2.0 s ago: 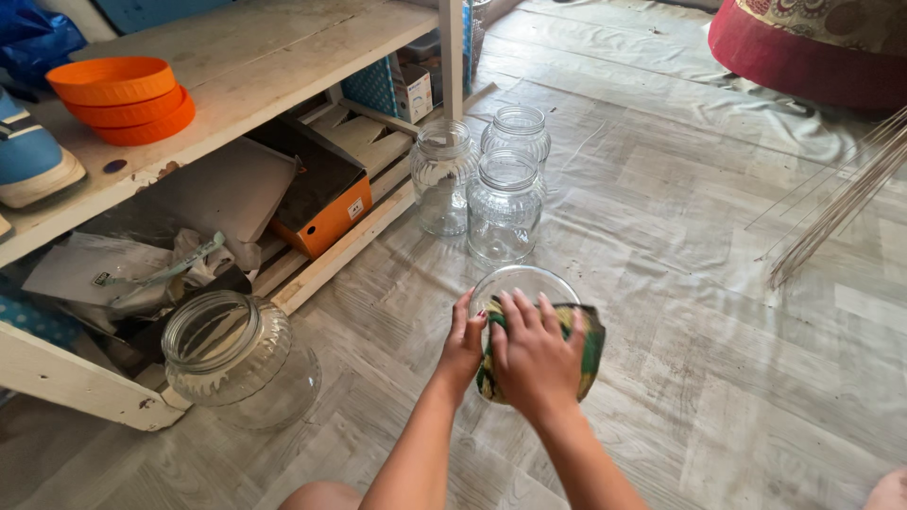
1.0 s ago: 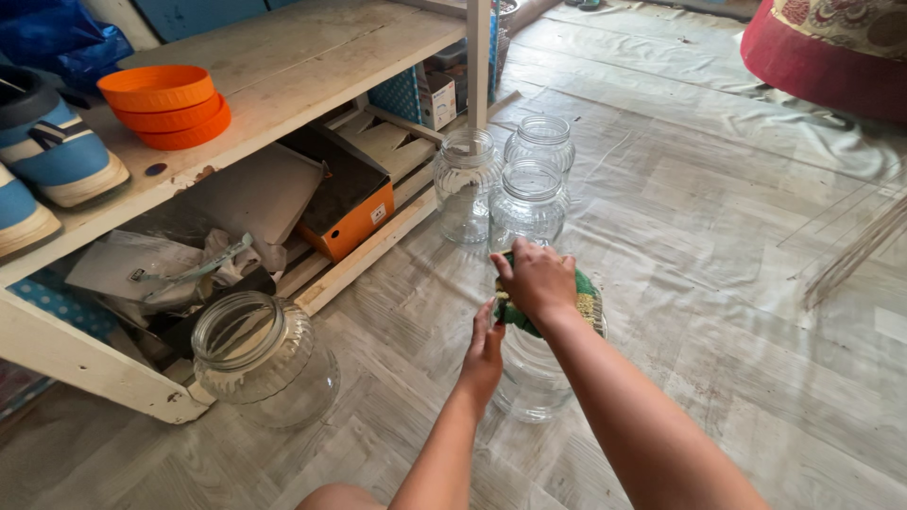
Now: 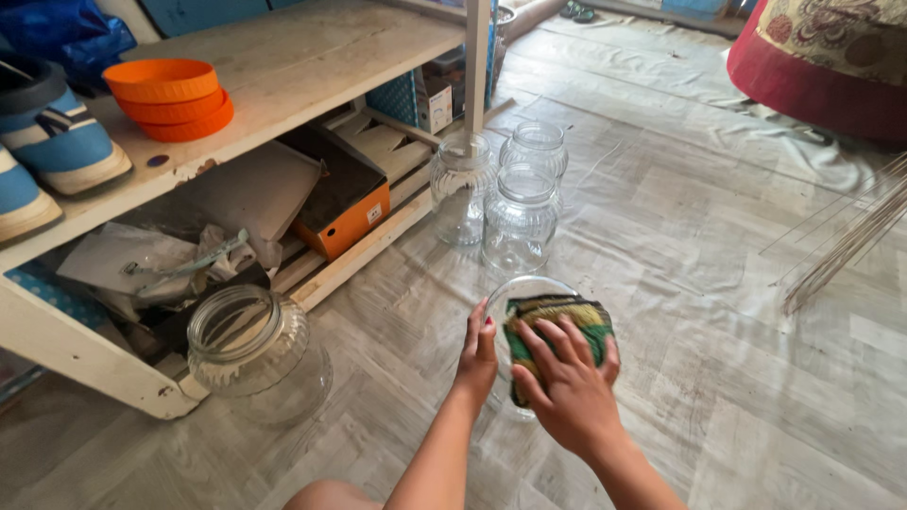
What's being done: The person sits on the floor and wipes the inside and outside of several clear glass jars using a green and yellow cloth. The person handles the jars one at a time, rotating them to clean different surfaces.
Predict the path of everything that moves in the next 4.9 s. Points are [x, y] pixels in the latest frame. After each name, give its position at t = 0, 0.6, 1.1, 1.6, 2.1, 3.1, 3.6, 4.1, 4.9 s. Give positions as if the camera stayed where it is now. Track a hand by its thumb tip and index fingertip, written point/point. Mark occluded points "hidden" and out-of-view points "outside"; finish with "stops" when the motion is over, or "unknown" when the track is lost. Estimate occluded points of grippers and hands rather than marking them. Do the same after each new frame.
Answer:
green and yellow cloth: [558, 341] [574, 382] [571, 400] [542, 393] [575, 384] [591, 376] [598, 368] [613, 363] [587, 355]
clear ribbed glass jar: [536, 340] [544, 348] [564, 384] [553, 366] [490, 287] [425, 216] [428, 244] stops
clear ribbed glass jar: [258, 356] [258, 356] [258, 356] [258, 356] [258, 356] [258, 356] [258, 356] [340, 347] [494, 384]
left hand: [488, 326]/[486, 303] [467, 335]/[464, 369] [488, 342]/[491, 343] [459, 328]/[471, 342] [465, 282]/[449, 275] [427, 244]/[415, 223] [443, 230]/[431, 193] [375, 329]/[348, 328] [459, 318]/[486, 355]
right hand: [521, 368]/[530, 321] [588, 337]/[548, 364] [607, 355]/[561, 363] [578, 356]/[535, 366] [586, 349]/[545, 358] [615, 351]/[571, 353] [633, 350]/[584, 342] [669, 352]/[615, 328] [629, 350]/[589, 330]

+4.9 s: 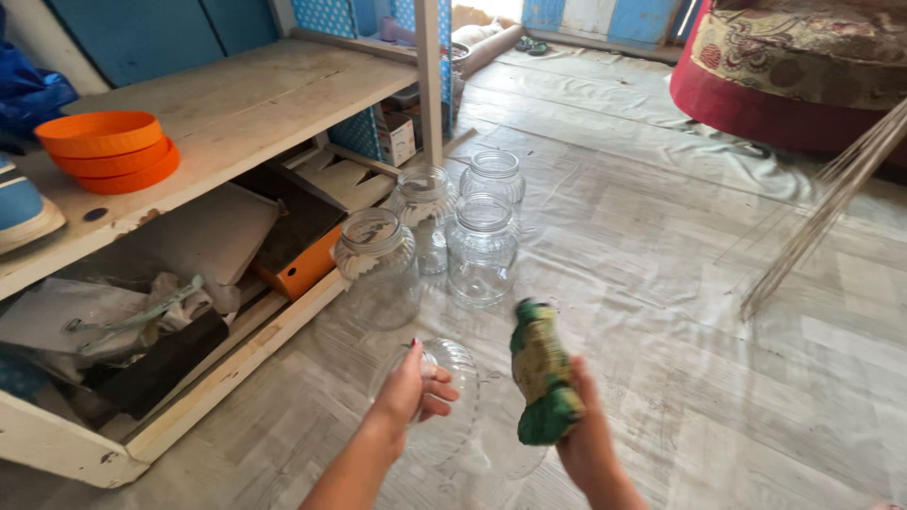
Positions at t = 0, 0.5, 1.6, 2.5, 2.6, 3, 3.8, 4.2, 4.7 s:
green and yellow cloth: [541, 373] [467, 377] [505, 431] [479, 390] [480, 388] [549, 437] [540, 423] [487, 396] [476, 379]
clear ribbed glass jar: [456, 411] [479, 411] [484, 424] [474, 422] [465, 430] [481, 429] [470, 424] stops
left hand: [415, 347]/[446, 381] [446, 355]/[473, 376] [465, 353]/[469, 377] [439, 362]/[462, 377] [451, 363]/[475, 398] [469, 358]/[483, 407] [441, 359]/[461, 401] [427, 357]/[457, 371] [447, 362]/[477, 396]
right hand: [579, 364]/[543, 347] [466, 374]/[456, 345] [483, 438]/[489, 395] [462, 374]/[457, 351] [465, 354]/[454, 346] [552, 383]/[541, 373] [535, 381]/[528, 369] [443, 394]/[445, 358] [465, 354]/[457, 340]

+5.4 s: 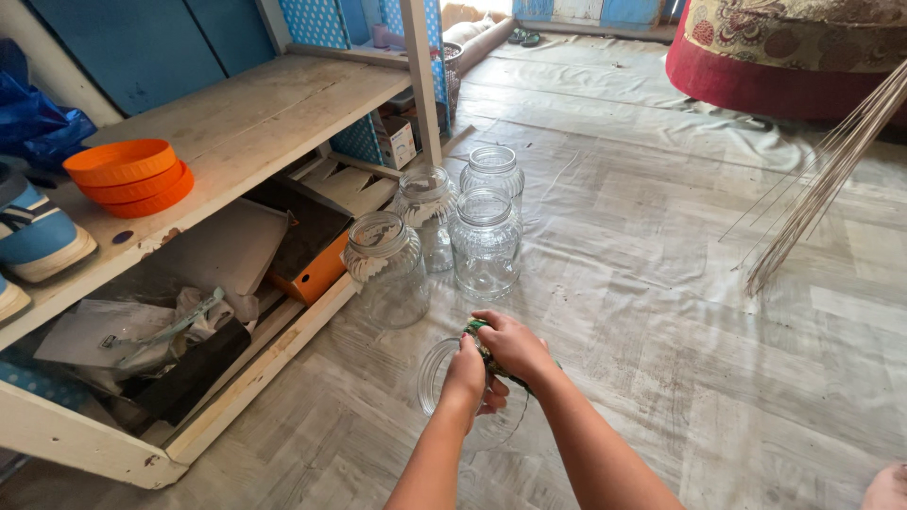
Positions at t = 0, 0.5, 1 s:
green and yellow cloth: [493, 357] [517, 383] [520, 370]
clear ribbed glass jar: [485, 397] [495, 386] [496, 380]
left hand: [466, 337]/[496, 368] [457, 327]/[477, 345] [462, 323]/[488, 341]
right hand: [485, 336]/[478, 319] [469, 441]/[502, 367] [499, 412]/[496, 355]

